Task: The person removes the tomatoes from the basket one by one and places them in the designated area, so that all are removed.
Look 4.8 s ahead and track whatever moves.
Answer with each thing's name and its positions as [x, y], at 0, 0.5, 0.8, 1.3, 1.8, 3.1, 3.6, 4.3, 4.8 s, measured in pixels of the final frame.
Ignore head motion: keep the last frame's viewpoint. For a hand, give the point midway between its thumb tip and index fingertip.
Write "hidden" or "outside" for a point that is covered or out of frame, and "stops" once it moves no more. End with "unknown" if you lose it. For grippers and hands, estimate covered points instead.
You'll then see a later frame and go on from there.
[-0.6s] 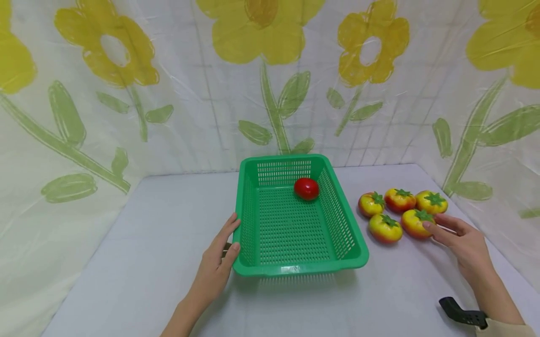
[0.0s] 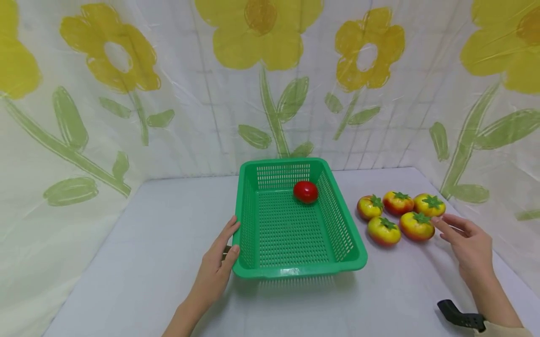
red-yellow toy tomato: [305, 192] [305, 192] [305, 192] [305, 192] [305, 192] [305, 191] [303, 191] [302, 193] [297, 205]
right hand: [433, 218] [429, 211] [388, 211] [330, 217] [313, 214] [296, 187] [295, 191] [296, 190] [292, 202]

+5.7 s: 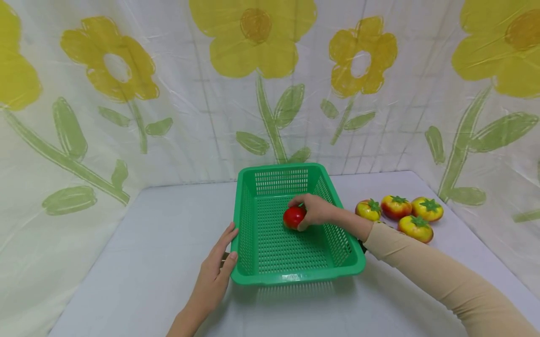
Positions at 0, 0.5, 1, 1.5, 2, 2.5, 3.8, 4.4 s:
red-yellow toy tomato: [295, 218] [292, 210] [289, 208] [289, 205] [291, 203] [291, 202] [308, 196] [322, 198]
right hand: [291, 218] [285, 209] [283, 205] [283, 202] [284, 200] [285, 199] [301, 194] [317, 195]

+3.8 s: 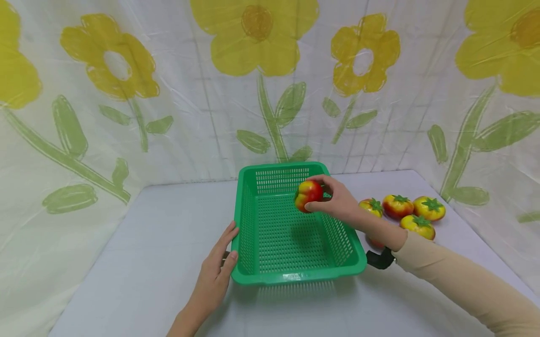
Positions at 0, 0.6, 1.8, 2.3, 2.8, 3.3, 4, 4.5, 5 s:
red-yellow toy tomato: [309, 196] [323, 197] [348, 196] [362, 201] [383, 206] [409, 210] [434, 210] [443, 211] [447, 213]
right hand: [303, 193] [318, 194] [344, 192] [359, 198] [380, 204] [407, 208] [432, 206] [439, 207] [444, 209]

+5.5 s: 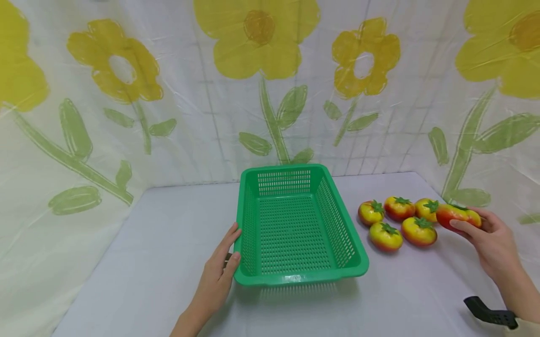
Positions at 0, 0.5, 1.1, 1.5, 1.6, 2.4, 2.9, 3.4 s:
red-yellow toy tomato: [458, 218] [461, 220] [457, 223] [451, 232] stops
right hand: [453, 213] [456, 215] [453, 219] [452, 225] stops

